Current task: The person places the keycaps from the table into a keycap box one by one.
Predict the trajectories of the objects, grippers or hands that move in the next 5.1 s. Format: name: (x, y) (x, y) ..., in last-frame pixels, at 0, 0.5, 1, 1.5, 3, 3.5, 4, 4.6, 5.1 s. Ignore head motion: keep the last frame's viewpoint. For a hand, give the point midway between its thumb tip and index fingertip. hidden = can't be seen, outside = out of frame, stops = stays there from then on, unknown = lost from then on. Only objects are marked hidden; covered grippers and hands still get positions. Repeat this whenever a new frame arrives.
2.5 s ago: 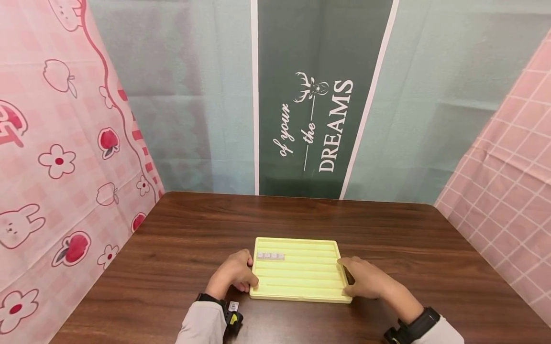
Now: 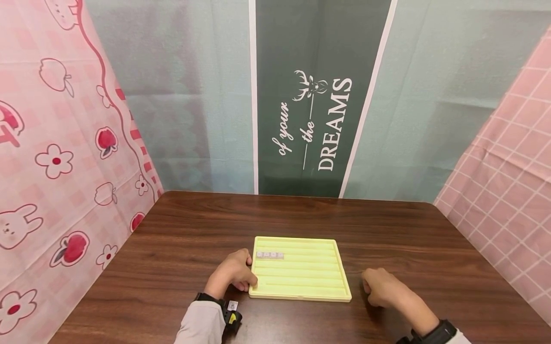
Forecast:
small white keycap: hidden (368, 283) (363, 283) (361, 285) (347, 278) (345, 271) (331, 262) (316, 258) (305, 256)
right hand: (381, 299) (377, 292) (370, 287) (367, 291) (354, 283) (350, 277) (337, 267) (323, 263) (312, 261)

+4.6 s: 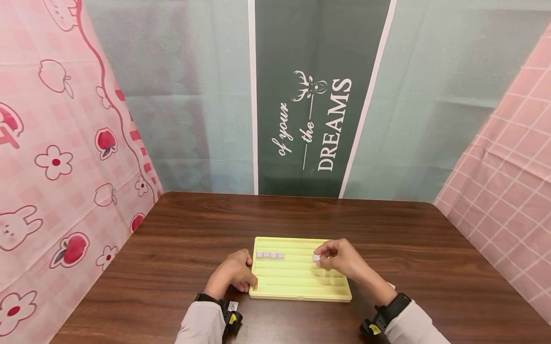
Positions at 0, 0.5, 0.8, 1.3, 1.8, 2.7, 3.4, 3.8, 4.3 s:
small white keycap: (316, 258) (305, 257) (300, 254) (296, 253) (290, 255) stops
right hand: (323, 264) (312, 262) (307, 260) (303, 259) (298, 260) (295, 261) (294, 261) (297, 265) (309, 268)

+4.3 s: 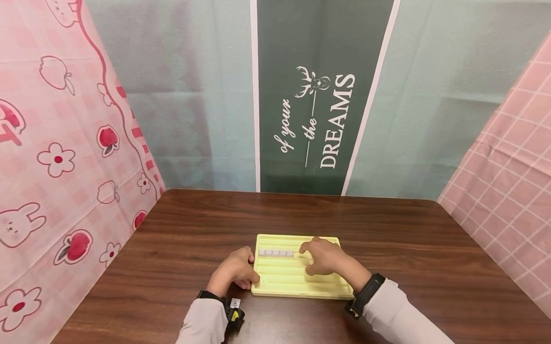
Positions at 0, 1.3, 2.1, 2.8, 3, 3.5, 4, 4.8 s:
right hand: (311, 266) (331, 273) (353, 273) (371, 280) (376, 283) (385, 287) (399, 288) (397, 286)

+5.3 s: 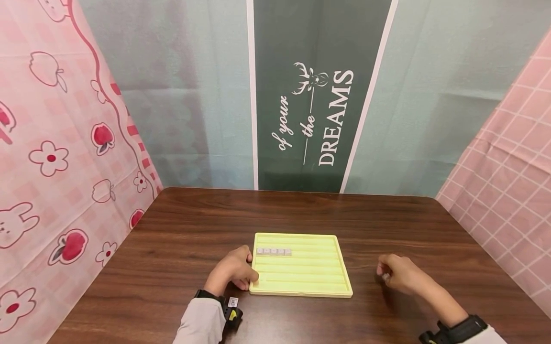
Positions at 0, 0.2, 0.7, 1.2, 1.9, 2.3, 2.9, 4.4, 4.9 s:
small white keycap: (386, 277) (385, 277) (384, 278) (377, 276) (370, 262) (365, 260) (365, 261) (336, 255) (322, 256)
right hand: (393, 280) (393, 280) (391, 283) (384, 283) (375, 267) (370, 261) (371, 265) (340, 261) (329, 261)

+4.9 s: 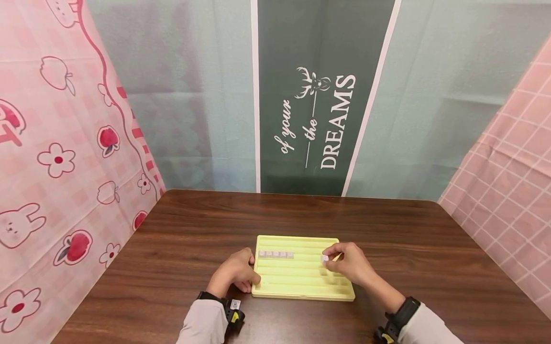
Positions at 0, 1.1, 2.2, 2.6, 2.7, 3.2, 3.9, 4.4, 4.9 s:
small white keycap: (325, 258) (305, 258) (297, 254) stops
right hand: (331, 264) (310, 264) (302, 260) stops

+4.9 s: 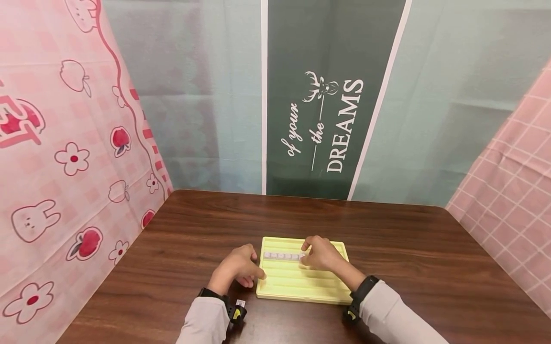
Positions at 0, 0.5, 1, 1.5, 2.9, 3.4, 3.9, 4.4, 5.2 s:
left hand: (264, 273) (263, 273) (261, 272) (255, 273) (241, 270) (241, 276) (239, 276) (239, 277) (241, 270)
right hand: (308, 260) (315, 262) (327, 263) (340, 262) (364, 291) stops

